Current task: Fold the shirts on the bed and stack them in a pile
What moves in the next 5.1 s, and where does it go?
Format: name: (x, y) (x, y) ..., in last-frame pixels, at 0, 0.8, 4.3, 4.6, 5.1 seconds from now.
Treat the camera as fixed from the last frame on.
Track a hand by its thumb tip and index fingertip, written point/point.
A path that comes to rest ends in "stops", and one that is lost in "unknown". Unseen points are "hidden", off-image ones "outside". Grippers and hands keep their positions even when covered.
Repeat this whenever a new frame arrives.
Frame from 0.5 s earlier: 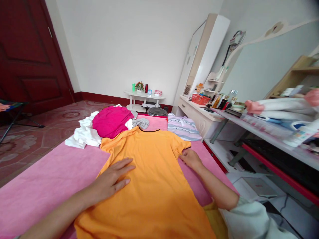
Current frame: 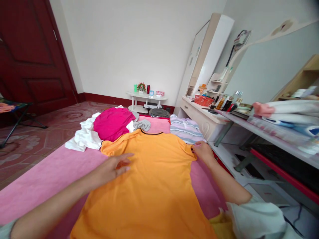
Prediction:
orange T-shirt with black trim: (146, 183) (146, 175) (146, 197) (145, 199) (163, 196)
left hand: (130, 166)/(134, 154) (132, 141)/(136, 132) (94, 225)/(82, 234) (108, 210)/(101, 217) outside/(147, 235)
right hand: (192, 148)/(194, 145) (186, 148)/(187, 139) (142, 159)/(141, 155) (147, 145)/(146, 144) (162, 144)/(160, 147)

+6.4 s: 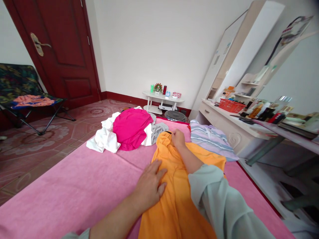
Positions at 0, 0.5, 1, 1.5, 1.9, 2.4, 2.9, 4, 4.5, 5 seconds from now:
orange T-shirt with black trim: (175, 185) (175, 186) (176, 186) (179, 190) (182, 199) (184, 200) (181, 190) (181, 208) (186, 214) (172, 205)
left hand: (163, 184)/(168, 171) (163, 184)/(168, 171) (163, 184)/(168, 171) (164, 184)/(169, 171) (164, 184)/(170, 172) (164, 172)/(164, 160) (163, 147)/(165, 141) (173, 173)/(179, 165) (191, 160)/(190, 157) (168, 144)/(165, 141)
right hand: (173, 135)/(171, 136) (166, 140)/(167, 141) (174, 135)/(175, 138) (183, 146)/(186, 148) (184, 169)/(180, 160) (223, 171)/(220, 166) (220, 164)/(221, 167) (211, 199)/(211, 194) outside (186, 218)/(181, 205)

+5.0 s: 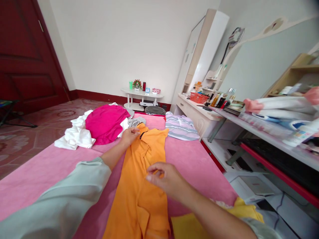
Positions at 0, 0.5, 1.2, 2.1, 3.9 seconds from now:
orange T-shirt with black trim: (143, 176) (143, 171) (145, 168) (145, 168) (141, 174)
left hand: (141, 132)/(140, 131) (135, 150)/(137, 146) (136, 151)/(138, 139) (146, 136)/(146, 132) unknown
right hand: (148, 177)/(146, 171) (168, 130)/(165, 129) (160, 129)/(157, 128) (161, 140)/(157, 136) (162, 204)/(156, 215)

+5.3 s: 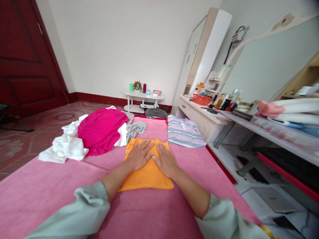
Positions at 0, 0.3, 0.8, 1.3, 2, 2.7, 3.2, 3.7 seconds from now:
orange T-shirt with black trim: (148, 167) (146, 166) (145, 164) (143, 154) (145, 168) (148, 160) (140, 143) (156, 162)
left hand: (153, 154)/(155, 145) (143, 150)/(143, 142) (129, 154)/(132, 149) (125, 151)/(130, 148) (131, 167)/(124, 168) (157, 202)/(163, 176) (147, 197)/(162, 191) (139, 170)/(135, 158)
right hand: (154, 157)/(158, 145) (158, 158)/(160, 149) (145, 192)/(139, 175) (148, 165)/(142, 163) (161, 166)/(166, 169) (149, 162)/(152, 161) unknown

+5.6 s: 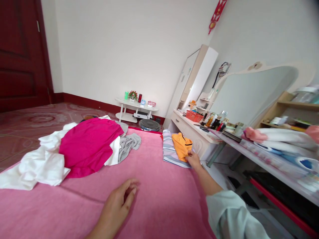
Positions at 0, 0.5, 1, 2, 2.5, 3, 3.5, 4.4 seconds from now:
left hand: (137, 188)/(140, 183) (137, 188)/(140, 183) (137, 190)/(140, 184) (137, 189)/(139, 184) (137, 190)/(139, 185) (137, 190)/(140, 186) (137, 192)/(141, 188) (137, 192)/(141, 192)
right hand: (185, 155)/(185, 153) (195, 149)/(195, 147) unknown

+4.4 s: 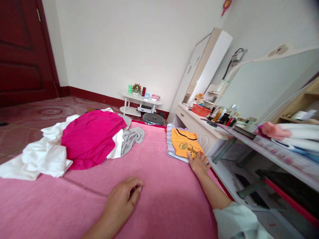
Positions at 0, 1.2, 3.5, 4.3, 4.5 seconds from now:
orange T-shirt with black trim: (186, 143) (195, 152) stops
magenta shirt: (93, 138) (97, 136) (119, 213) (130, 231) (131, 231)
left hand: (140, 187)/(145, 188) (91, 137)/(91, 123) outside (110, 190)/(103, 173) (118, 200)/(117, 183)
right hand: (189, 153)/(198, 153) (135, 222)/(137, 194) (141, 221)/(139, 197) outside/(148, 232) (144, 224)/(142, 196)

